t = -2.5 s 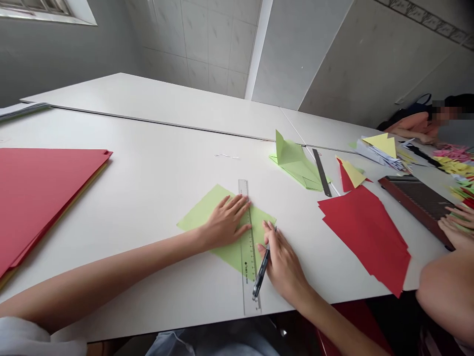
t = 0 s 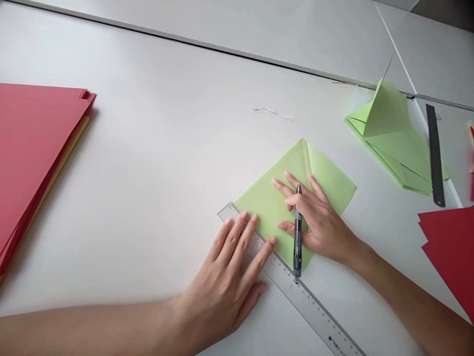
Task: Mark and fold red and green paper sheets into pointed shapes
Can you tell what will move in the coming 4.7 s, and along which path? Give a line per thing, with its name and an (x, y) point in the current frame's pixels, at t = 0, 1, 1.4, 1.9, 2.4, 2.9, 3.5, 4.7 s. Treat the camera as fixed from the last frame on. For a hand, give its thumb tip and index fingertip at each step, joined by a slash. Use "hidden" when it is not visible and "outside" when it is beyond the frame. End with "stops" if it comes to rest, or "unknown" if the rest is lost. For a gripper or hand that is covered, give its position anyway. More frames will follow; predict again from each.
clear plastic ruler: (287, 282) (286, 273) (285, 270) (285, 268) (286, 266) (284, 265) (285, 265) (291, 279)
black ballpoint pen: (298, 231) (296, 229) (407, 232) (365, 256) (365, 256) (364, 256) (362, 256) (414, 235)
left hand: (260, 280)/(275, 243) (268, 275)/(278, 239) (269, 272)/(280, 239) (270, 273)/(281, 239) (271, 275)/(283, 239) (267, 273)/(282, 238) (269, 275)/(283, 239) (263, 270)/(280, 242)
right hand: (280, 222)/(290, 221) (278, 224)/(285, 216) (354, 211)/(316, 210) (304, 252)/(339, 275) (306, 251)/(342, 275) (307, 252)/(342, 275) (306, 251)/(340, 274) (379, 206)/(359, 199)

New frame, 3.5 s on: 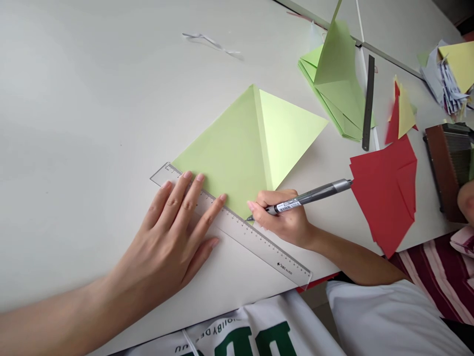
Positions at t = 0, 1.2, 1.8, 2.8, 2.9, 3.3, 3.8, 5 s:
light green paper sheet: (247, 149) (247, 149) (247, 149) (224, 156) (223, 153) (234, 188) (227, 195) (203, 168)
clear plastic ruler: (232, 224) (237, 235) (240, 245) (274, 198) (278, 192) (300, 162) (242, 192) (220, 209)
black ballpoint pen: (299, 201) (335, 173) (314, 163) stops
left hand: (218, 237)/(227, 199) (211, 235)/(224, 203) (209, 237)/(214, 204) (177, 220)/(193, 200) (183, 218)/(197, 196) (171, 203)/(179, 200) (173, 178)/(184, 165) (212, 197)/(178, 157)
right hand: (251, 207)/(280, 219) (313, 152)/(299, 150) (309, 198)/(319, 165) unknown

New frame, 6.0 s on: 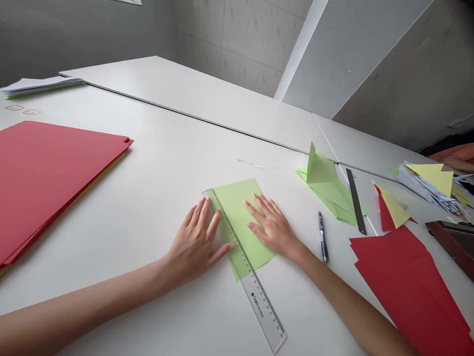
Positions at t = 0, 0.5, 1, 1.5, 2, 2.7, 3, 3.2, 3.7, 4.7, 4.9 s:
light green paper sheet: (241, 224) (242, 225) (242, 226) (248, 218) (249, 217) (252, 216) stops
clear plastic ruler: (239, 259) (241, 259) (235, 266) (239, 259) (237, 251) (237, 249) (238, 250) (238, 250) (242, 254) (243, 242) (243, 242)
left hand: (234, 246)/(220, 213) (236, 247)/(220, 215) (230, 243)/(221, 210) (232, 246)/(224, 207) (232, 242)/(225, 204) (232, 244)/(226, 204) (232, 244)/(226, 205) (233, 244)/(225, 205) (236, 241)/(227, 205) (245, 244)/(235, 202) (245, 244)/(237, 203)

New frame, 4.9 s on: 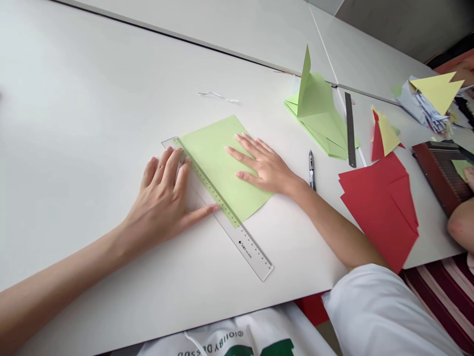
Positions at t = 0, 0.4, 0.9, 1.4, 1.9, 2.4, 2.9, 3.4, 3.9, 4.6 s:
light green paper sheet: (224, 168) (224, 168) (224, 168) (224, 168) (224, 168) (224, 168) (224, 168) (232, 172) (220, 184) (224, 191)
clear plastic ruler: (215, 205) (215, 205) (215, 206) (215, 207) (215, 207) (216, 222) (217, 219) (216, 217) (218, 219) (218, 221)

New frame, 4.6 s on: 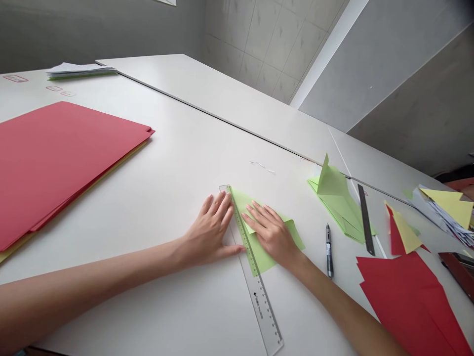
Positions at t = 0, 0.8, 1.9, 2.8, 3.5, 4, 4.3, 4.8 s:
right hand: (260, 225)/(240, 215) (248, 236)/(241, 217) (255, 231)/(246, 209) (271, 232)/(280, 213) (283, 233)/(297, 214) (279, 232)/(282, 212) (259, 246)/(252, 225) (258, 248)/(252, 225)

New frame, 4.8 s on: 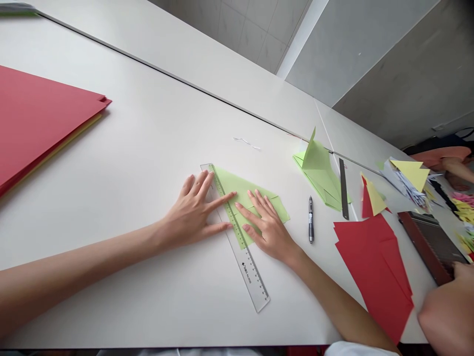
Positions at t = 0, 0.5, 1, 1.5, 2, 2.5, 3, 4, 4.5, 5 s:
clear plastic ruler: (233, 233) (234, 233) (233, 232) (232, 239) (234, 243) (232, 243) (232, 243) (233, 239) (232, 233) (232, 230)
left hand: (232, 225)/(237, 195) (232, 224)/(237, 195) (231, 224)/(236, 193) (230, 228)/(234, 196) (230, 229)/(233, 196) (231, 230)/(230, 197) (230, 230)/(231, 197) (231, 229)/(230, 194) (232, 228)/(221, 184) (233, 226)/(222, 183)
right hand: (243, 226)/(236, 205) (241, 227)/(236, 204) (247, 215)/(256, 192) (256, 209)/(265, 191) (231, 200)/(237, 180) (213, 184)/(212, 169) (220, 175)/(211, 166) (220, 180)/(212, 166) (223, 183)/(217, 167) (228, 197)/(224, 175)

